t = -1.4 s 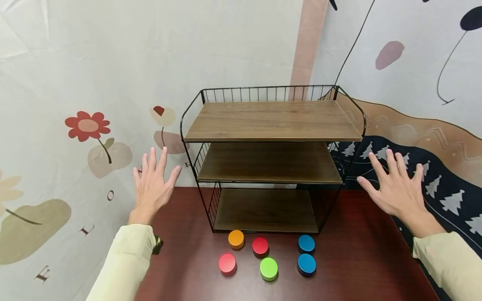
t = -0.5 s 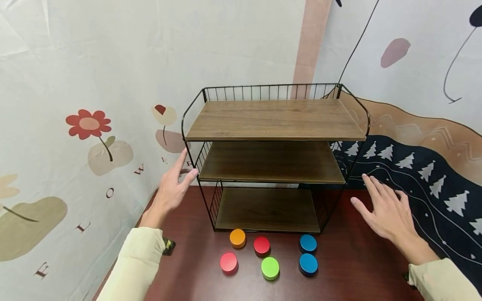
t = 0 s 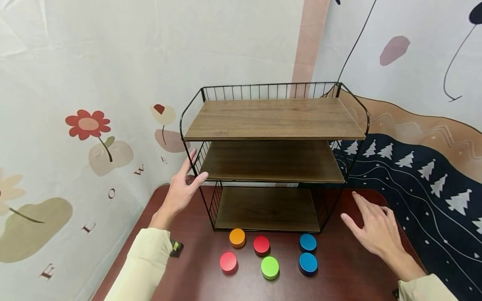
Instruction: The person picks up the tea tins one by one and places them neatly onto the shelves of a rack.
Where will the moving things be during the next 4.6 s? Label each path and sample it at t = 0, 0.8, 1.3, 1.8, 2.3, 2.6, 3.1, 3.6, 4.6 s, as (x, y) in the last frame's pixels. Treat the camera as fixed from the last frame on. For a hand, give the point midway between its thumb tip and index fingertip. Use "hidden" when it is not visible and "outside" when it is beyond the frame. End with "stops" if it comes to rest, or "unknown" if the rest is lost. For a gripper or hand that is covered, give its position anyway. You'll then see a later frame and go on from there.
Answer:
blue round tea tin: (308, 263) (308, 263) (308, 263) (308, 263) (308, 263) (307, 263) (306, 262) (310, 253) (313, 241)
left hand: (193, 161) (200, 169) stops
right hand: (342, 204) (320, 235) (306, 253) (300, 264) (300, 266) (300, 266) (300, 265) (303, 255) (308, 242)

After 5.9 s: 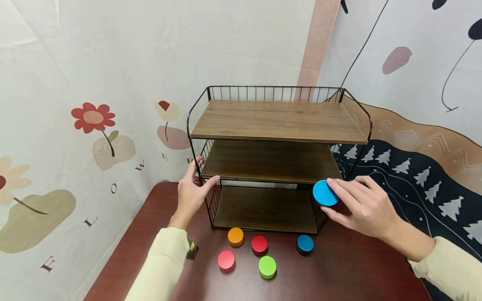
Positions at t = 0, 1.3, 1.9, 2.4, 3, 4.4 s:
blue round tea tin: (325, 194) (345, 129) (344, 122) stops
right hand: (320, 195) (342, 128) (340, 118) (341, 119) (341, 119) (341, 169)

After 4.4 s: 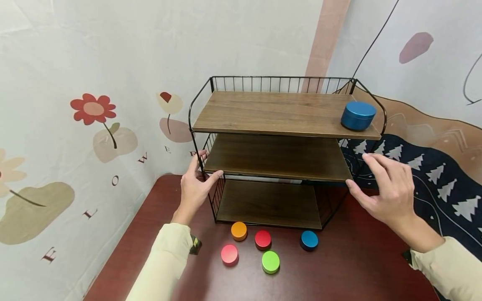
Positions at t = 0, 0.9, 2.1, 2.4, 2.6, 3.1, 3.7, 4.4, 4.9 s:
right hand: (352, 168) (325, 204) (303, 234) (302, 238) (302, 238) (299, 240) (299, 242) (298, 242) (296, 248)

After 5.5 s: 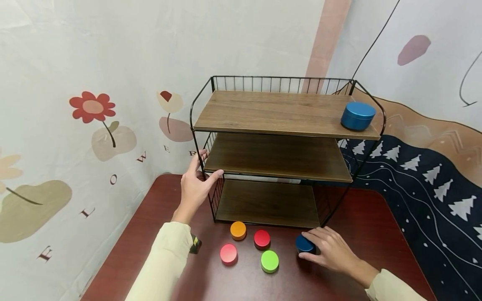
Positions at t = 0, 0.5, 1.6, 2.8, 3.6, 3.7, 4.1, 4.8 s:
blue round tea tin: (305, 245) (308, 234) (316, 204) (324, 150) (328, 120) (329, 116) stops
right hand: (294, 246) (296, 235) (305, 205) (315, 149) (321, 117) (321, 113) (320, 108) (320, 109)

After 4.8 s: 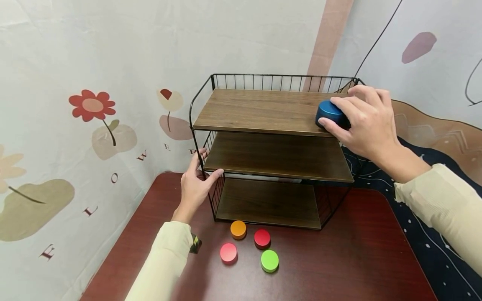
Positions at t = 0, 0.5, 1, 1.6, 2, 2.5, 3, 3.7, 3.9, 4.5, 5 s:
right hand: (321, 108) (333, 110) (334, 134) (316, 170) (299, 189) (287, 213) (279, 229) (266, 250) (264, 254) (261, 260) (261, 263)

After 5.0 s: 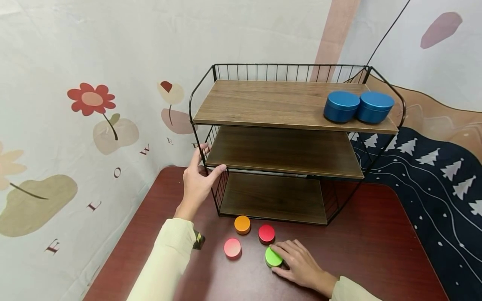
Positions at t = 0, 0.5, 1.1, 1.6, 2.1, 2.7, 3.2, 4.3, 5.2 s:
green round tea tin: (274, 257) (273, 258) (275, 257) (278, 254) (280, 247) (284, 218) (286, 190) (303, 116) (308, 107)
right hand: (265, 259) (264, 261) (267, 258) (269, 256) (270, 247) (273, 216) (275, 189) (294, 113) (300, 102)

